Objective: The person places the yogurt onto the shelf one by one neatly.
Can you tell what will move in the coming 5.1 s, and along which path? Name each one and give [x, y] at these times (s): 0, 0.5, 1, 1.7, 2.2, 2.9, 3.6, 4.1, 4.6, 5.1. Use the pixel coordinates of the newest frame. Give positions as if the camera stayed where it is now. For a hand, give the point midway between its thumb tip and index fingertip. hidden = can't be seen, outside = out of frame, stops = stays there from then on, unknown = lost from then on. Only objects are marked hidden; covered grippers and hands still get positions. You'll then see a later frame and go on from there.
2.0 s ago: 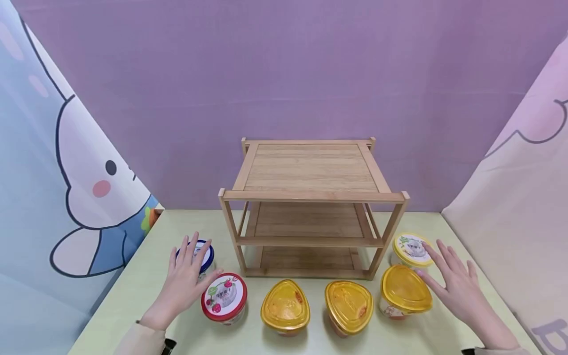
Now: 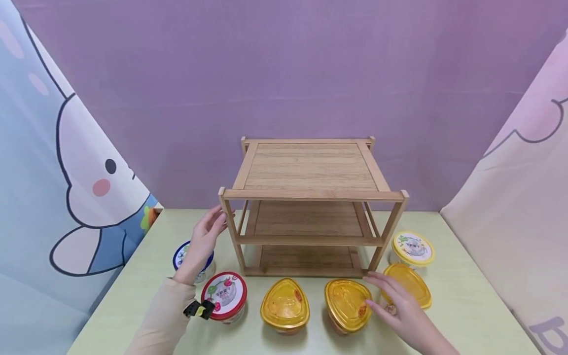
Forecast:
peach yogurt cup with orange lid: [347, 309] [347, 309] [347, 306] [347, 293] [348, 293] [348, 293] [346, 292] [345, 289] [352, 272] [347, 244]
right hand: [364, 292] [345, 305] [340, 310] [343, 293] [340, 293] [340, 290] [338, 291] [337, 289] [346, 272] [343, 242]

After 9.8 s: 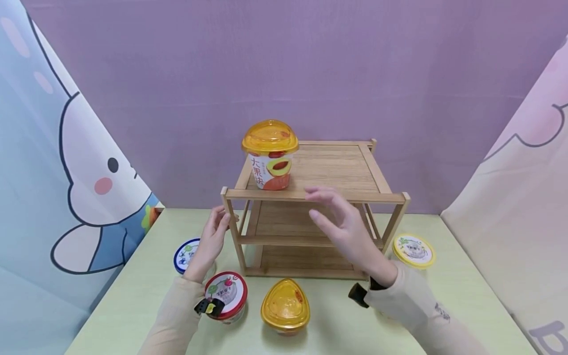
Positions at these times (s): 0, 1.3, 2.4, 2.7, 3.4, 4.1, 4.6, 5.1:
peach yogurt cup with orange lid: [286, 307] [286, 307] [285, 307] [286, 305] [286, 305] [287, 305] [289, 298] [298, 283]
right hand: [308, 207] [290, 291] [280, 313] [282, 311] [285, 311] [284, 312] [287, 306] [297, 290]

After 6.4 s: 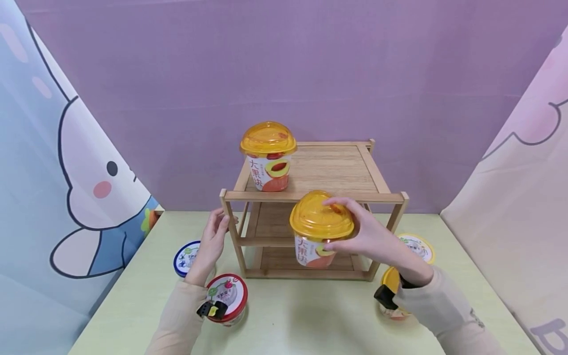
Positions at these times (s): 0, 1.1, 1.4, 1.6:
peach yogurt cup with orange lid: [320, 229] [329, 161] [329, 155] [329, 153]
right hand: [322, 225] [332, 148] [331, 137] [329, 137]

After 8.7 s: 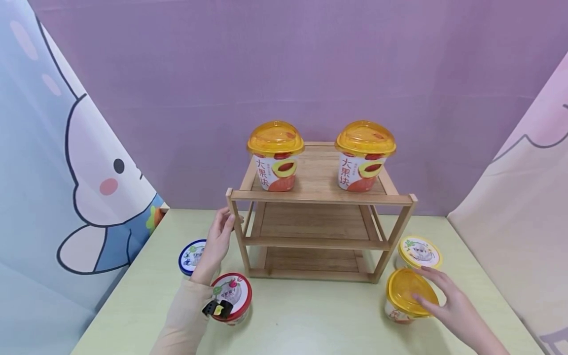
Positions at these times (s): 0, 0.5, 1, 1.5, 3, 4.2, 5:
peach yogurt cup with orange lid: [410, 296] [411, 295] [410, 296] [408, 296] [410, 296] [395, 287] [362, 263]
right hand: [412, 284] [407, 295] [405, 298] [405, 298] [410, 300] [396, 288] [361, 267]

